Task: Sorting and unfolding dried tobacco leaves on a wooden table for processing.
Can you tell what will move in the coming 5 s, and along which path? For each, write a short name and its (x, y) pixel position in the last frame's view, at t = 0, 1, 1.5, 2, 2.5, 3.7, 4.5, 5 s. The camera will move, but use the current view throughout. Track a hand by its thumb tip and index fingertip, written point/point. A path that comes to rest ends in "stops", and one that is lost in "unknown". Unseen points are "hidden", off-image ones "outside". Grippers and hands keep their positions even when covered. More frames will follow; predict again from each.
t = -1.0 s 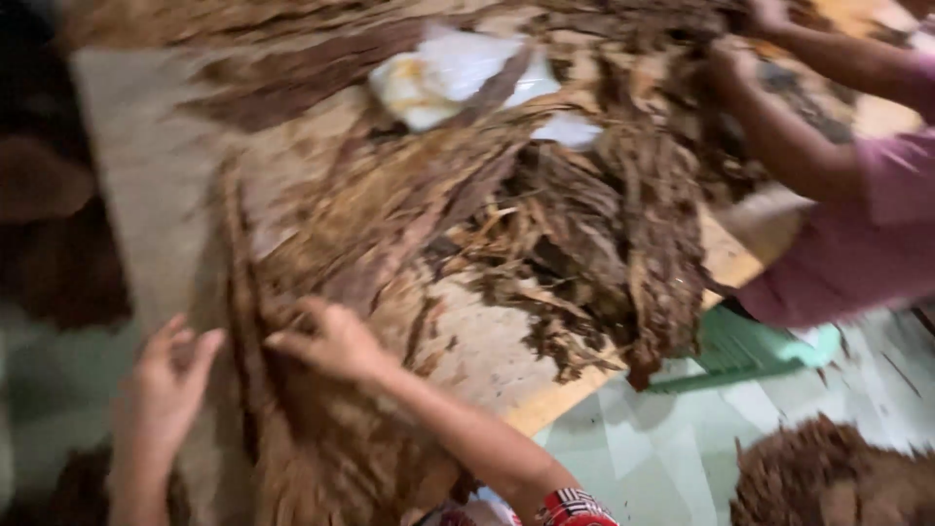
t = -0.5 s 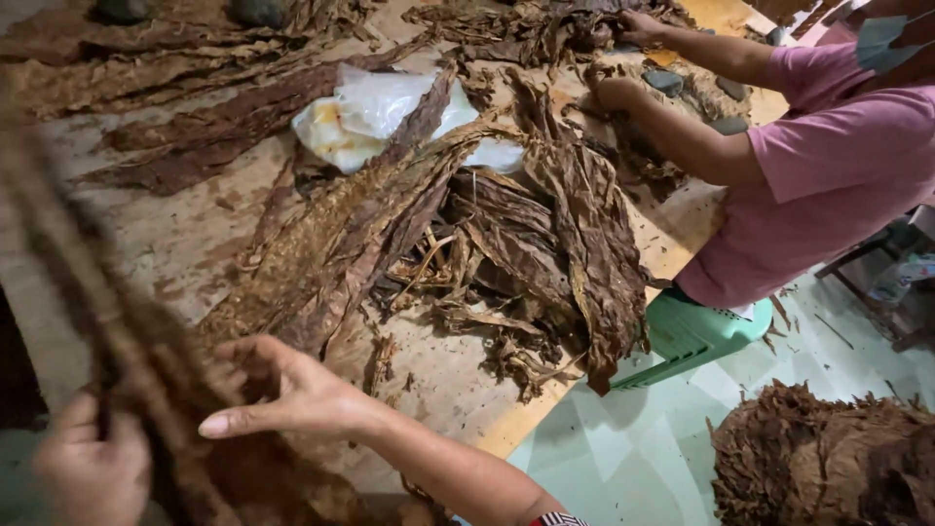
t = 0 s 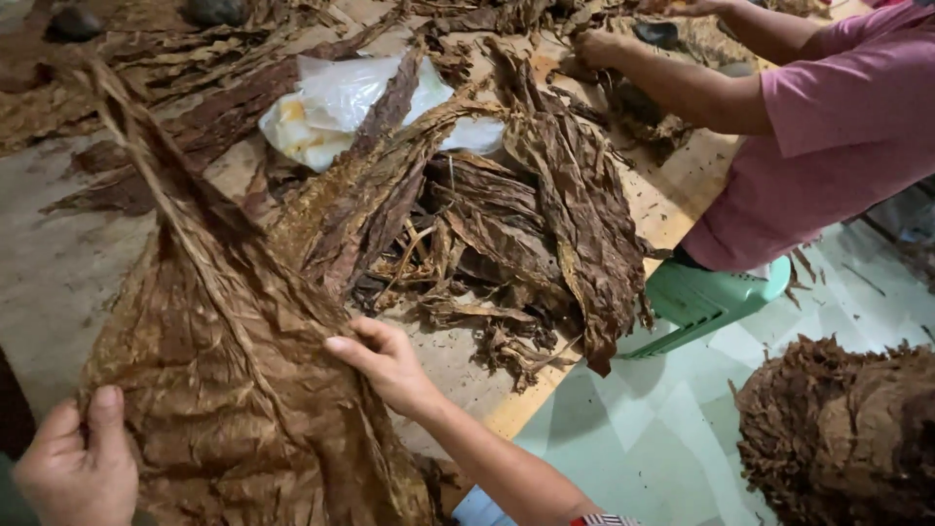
large golden-brown tobacco leaf: (248, 394) (289, 382) (314, 390) (269, 439) (140, 504) (248, 441) (242, 445) (256, 463)
left hand: (114, 385)/(103, 455) (58, 378)/(74, 386) (202, 413)/(182, 377) (174, 449)/(148, 411) outside/(16, 512) (89, 460)/(99, 454) (42, 491)/(39, 478) (115, 451)/(105, 430)
right hand: (329, 345)/(330, 353) (443, 319)/(440, 323) (413, 349)/(419, 367) (354, 329)/(348, 288) (319, 284)/(339, 234) (343, 296)/(342, 315) (362, 311)/(368, 332) (336, 361)/(352, 377)

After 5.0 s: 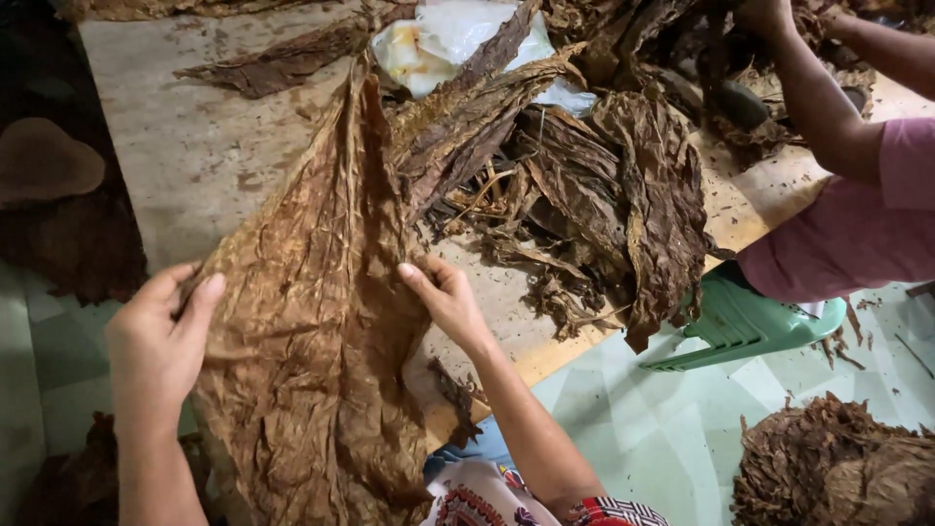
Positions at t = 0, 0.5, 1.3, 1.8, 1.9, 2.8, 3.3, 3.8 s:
large golden-brown tobacco leaf: (321, 336) (352, 357) (361, 313) (340, 314) (339, 315) (312, 334) (258, 351) (266, 368)
small pale scrap: hidden hidden hidden hidden hidden hidden (403, 253) (441, 267)
left hand: (218, 286)/(209, 269) (322, 228)/(296, 184) (295, 240)/(303, 261) (237, 272)/(247, 261) (230, 273)/(236, 257) (191, 314)/(192, 302) (185, 296)/(184, 295) (209, 302)/(216, 293)
right hand: (404, 271)/(414, 290) (396, 309)/(398, 311) (435, 271)/(437, 281) (446, 276)/(452, 289) (449, 273)/(455, 287) (452, 268)/(432, 255) (410, 262)/(406, 233) (445, 260)/(435, 245)

